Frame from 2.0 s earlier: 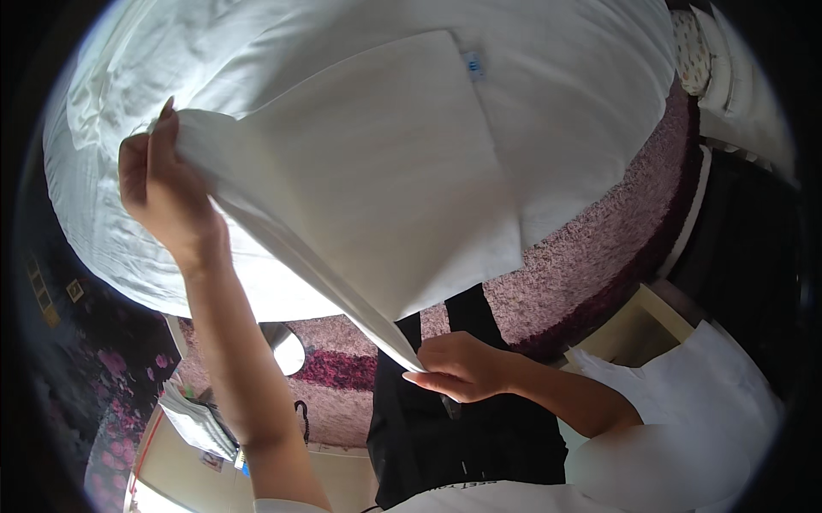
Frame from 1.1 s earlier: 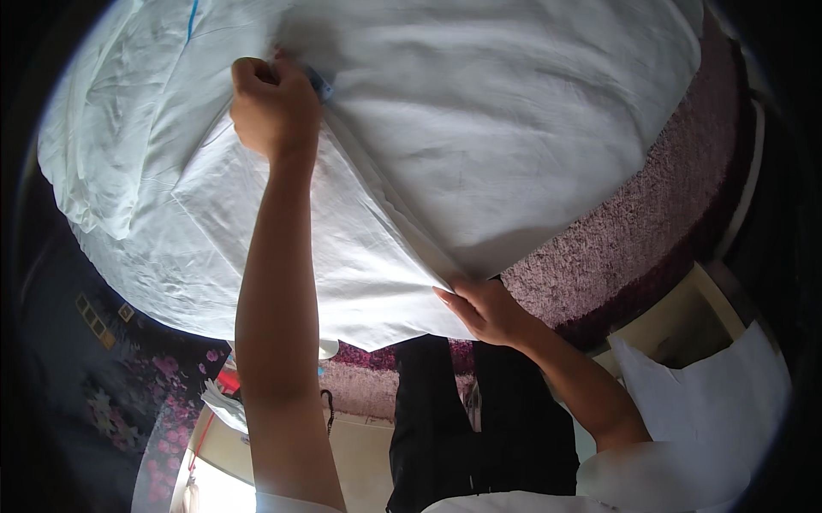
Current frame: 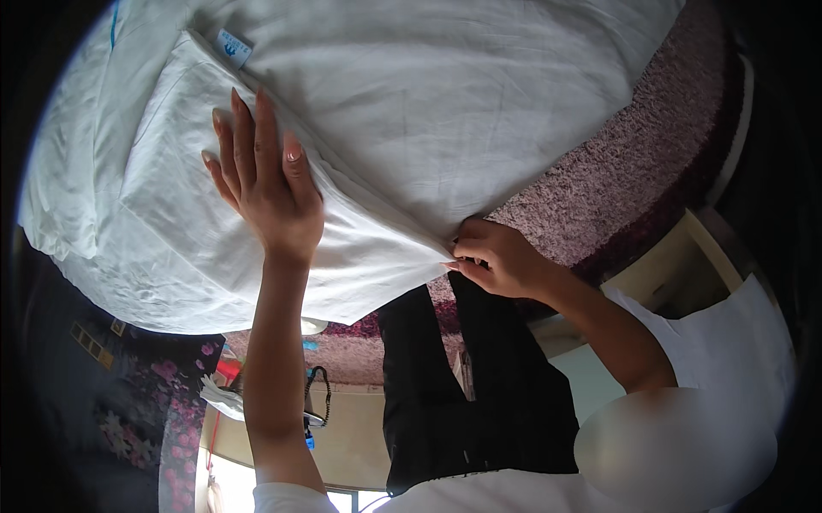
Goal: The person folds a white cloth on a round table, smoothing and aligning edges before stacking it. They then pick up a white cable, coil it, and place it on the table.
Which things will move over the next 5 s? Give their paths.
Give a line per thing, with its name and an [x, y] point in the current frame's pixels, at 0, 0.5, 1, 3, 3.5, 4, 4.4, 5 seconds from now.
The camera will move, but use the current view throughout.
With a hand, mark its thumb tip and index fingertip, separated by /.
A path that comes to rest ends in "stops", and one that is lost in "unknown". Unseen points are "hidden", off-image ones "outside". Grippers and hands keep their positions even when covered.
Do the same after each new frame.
white cloth with blue tag: [276, 199] [273, 200] [271, 181] [230, 188] [225, 194] [229, 189] [230, 192] [221, 208]
left hand: [297, 144]/[269, 96] [319, 121]/[255, 87] [359, 97]/[292, 57] [166, 193]/[151, 186] [158, 175]/[154, 192] [154, 155]/[136, 169] [207, 125]/[180, 107] [146, 201]/[112, 214]
right hand: [451, 267]/[461, 262] [437, 257]/[455, 235] [468, 242]/[490, 254] [235, 156]/[212, 75] [231, 100]/[221, 36] [226, 99]/[222, 36] [232, 99]/[208, 60] [221, 115]/[185, 70]

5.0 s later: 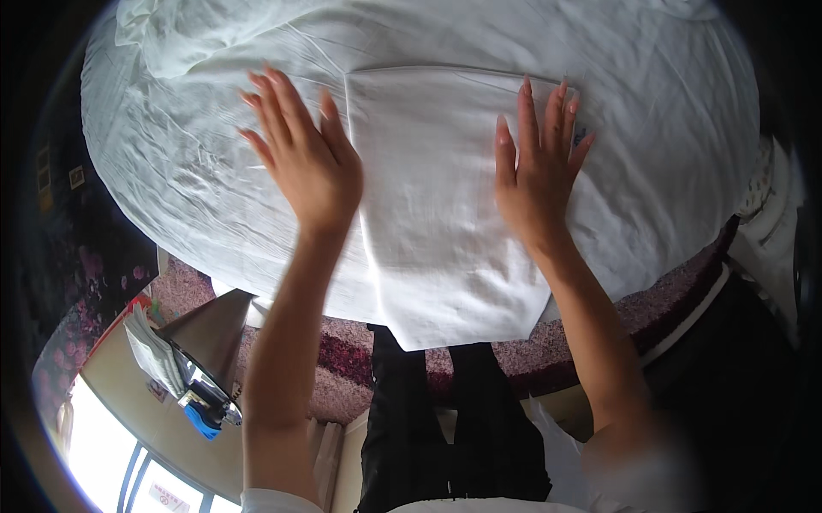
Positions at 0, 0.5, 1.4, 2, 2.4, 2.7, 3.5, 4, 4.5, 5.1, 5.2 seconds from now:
white cloth with blue tag: [450, 205] [456, 211] [448, 236] [453, 267] [445, 269] [441, 261] [448, 238] [458, 232] [451, 217] [447, 207] [447, 205]
left hand: [346, 108]/[290, 70] [411, 192]/[381, 145] [367, 228]/[337, 191] [419, 325]/[382, 316] [392, 314]/[366, 313] [385, 314]/[381, 312] [434, 288]/[382, 276] [450, 301]/[437, 270] [334, 295]/[309, 277] [376, 227]/[380, 229] [365, 227]/[373, 237]
right hand: [491, 138]/[516, 87] [486, 207]/[511, 156] [509, 252]/[520, 216] [511, 252]/[524, 215] [485, 292]/[488, 263] [484, 285]/[489, 258] [488, 286]/[495, 256] [477, 289]/[478, 261] [516, 289]/[542, 267] [520, 229]/[523, 242] [521, 230]/[525, 246]

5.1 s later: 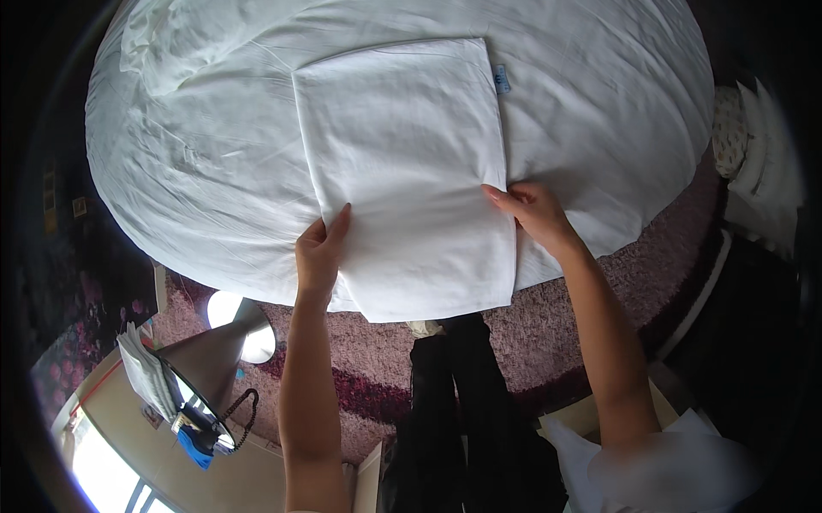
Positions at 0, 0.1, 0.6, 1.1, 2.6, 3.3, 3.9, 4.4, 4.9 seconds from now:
white cloth with blue tag: [408, 180] [409, 179] [407, 187] [412, 178] [408, 133] [404, 125] stops
left hand: [345, 209]/[352, 217] [336, 214]/[347, 228] [382, 328]/[383, 323] [340, 263]/[367, 252] [313, 160]/[335, 169] [310, 155]/[321, 183] [321, 179]/[316, 190] [317, 180]/[314, 192] [314, 174]/[303, 200]
right hand: [486, 192]/[496, 210] [488, 194]/[499, 215] [499, 267]/[506, 279] [508, 225]/[482, 226] [489, 145]/[491, 165] [495, 126]/[508, 136] [498, 160]/[504, 164] [501, 161]/[507, 169] [503, 153]/[519, 153]

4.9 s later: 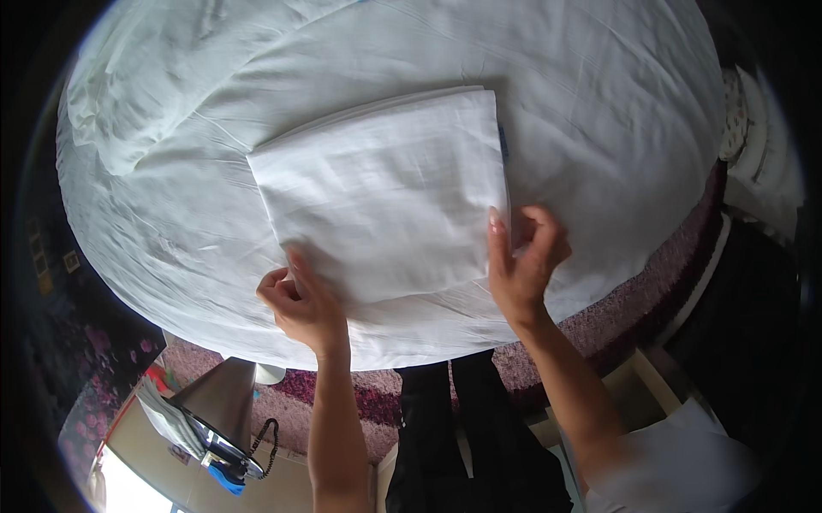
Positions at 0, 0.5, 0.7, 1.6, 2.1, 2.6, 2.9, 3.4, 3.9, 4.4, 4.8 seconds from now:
white cloth with blue tag: [385, 192] [379, 198] [383, 197] [390, 194] [385, 197] [380, 204] [375, 204] [379, 202] [380, 200] [359, 207] [390, 191]
left hand: [297, 251]/[291, 274] [299, 251]/[291, 269] [305, 261]/[284, 270] [344, 158]/[267, 152] [331, 276]/[315, 284] [339, 283]/[322, 291] [345, 274]/[324, 282] [339, 240]/[325, 258] [330, 252]/[332, 279] [317, 267]/[284, 259] [343, 197]/[305, 157]
right hand: [500, 217]/[518, 215] [391, 176]/[382, 124] [394, 176]/[388, 123] [425, 134]/[446, 87] [320, 171]/[300, 141] [283, 135]/[288, 119] [278, 135]/[282, 126] [273, 131]/[279, 125] [279, 136]/[281, 125] [299, 200]/[277, 155] [378, 200]/[393, 145]

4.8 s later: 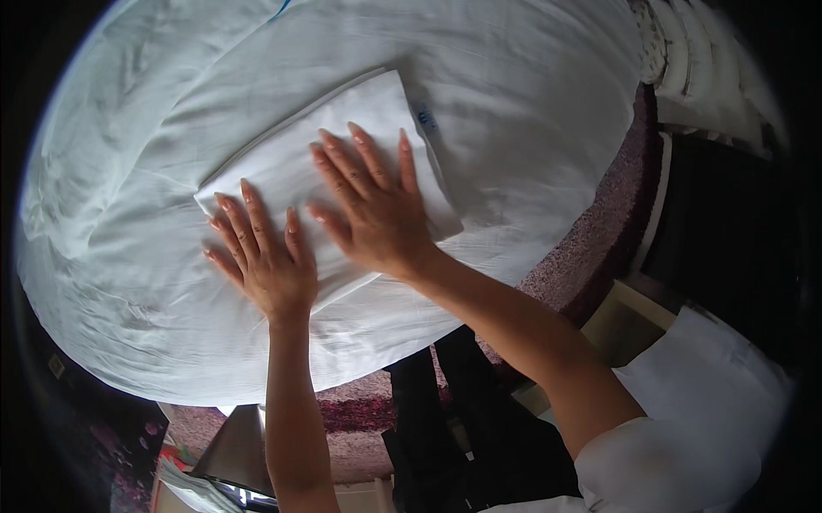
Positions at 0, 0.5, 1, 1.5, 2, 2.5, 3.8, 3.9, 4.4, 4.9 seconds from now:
white cloth with blue tag: [337, 192] [354, 186] [339, 187] [335, 190] [319, 203] [315, 195] [340, 338] [305, 385] outside [200, 491]
left hand: [293, 214]/[247, 185] [299, 203]/[265, 162] [310, 190]/[271, 152] [325, 188]/[288, 148] [288, 201]/[229, 174] [358, 254]/[329, 219] [304, 376]/[309, 348] [293, 425]/[295, 397] outside [224, 501]/[233, 500]
right hand: [327, 206]/[327, 151] [333, 266]/[325, 206] [432, 208]/[442, 159] [367, 125]/[380, 73] [375, 123]/[388, 72] [346, 195]/[325, 149] [414, 240]/[407, 257] [373, 303]/[363, 314] [189, 489]/[187, 471] [189, 474]/[188, 463]

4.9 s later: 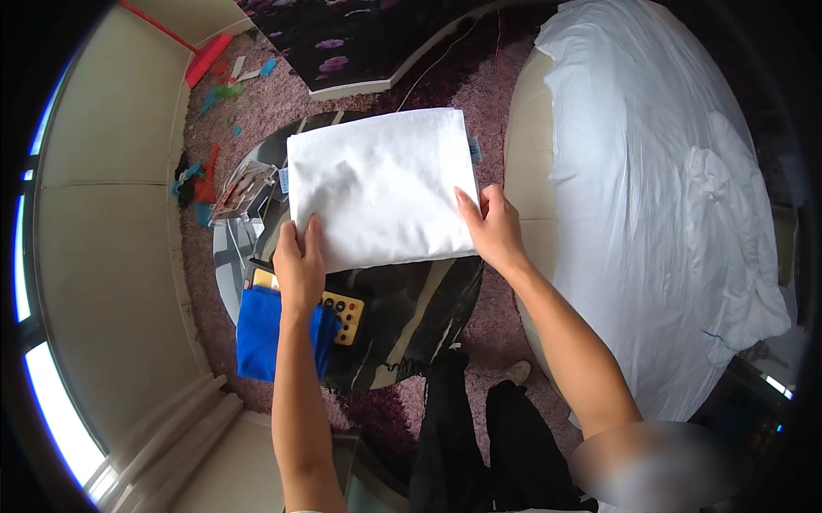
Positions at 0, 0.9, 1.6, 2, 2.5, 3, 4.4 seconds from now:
white cable: [720, 331] [720, 331] [720, 331] [720, 331] [715, 345] [688, 365] [623, 335]
left hand: [313, 221]/[307, 239] [602, 293]/[605, 271] [680, 340]/[695, 331] [666, 338]/[678, 327] [669, 340]/[682, 329] [688, 353]/[679, 340] [590, 277]/[591, 279]
right hand: [455, 194]/[480, 205] [608, 307]/[599, 314] [685, 351]/[681, 357] [718, 311]/[724, 325] [709, 348]/[711, 347] [679, 370]/[682, 369] [642, 348]/[636, 347]

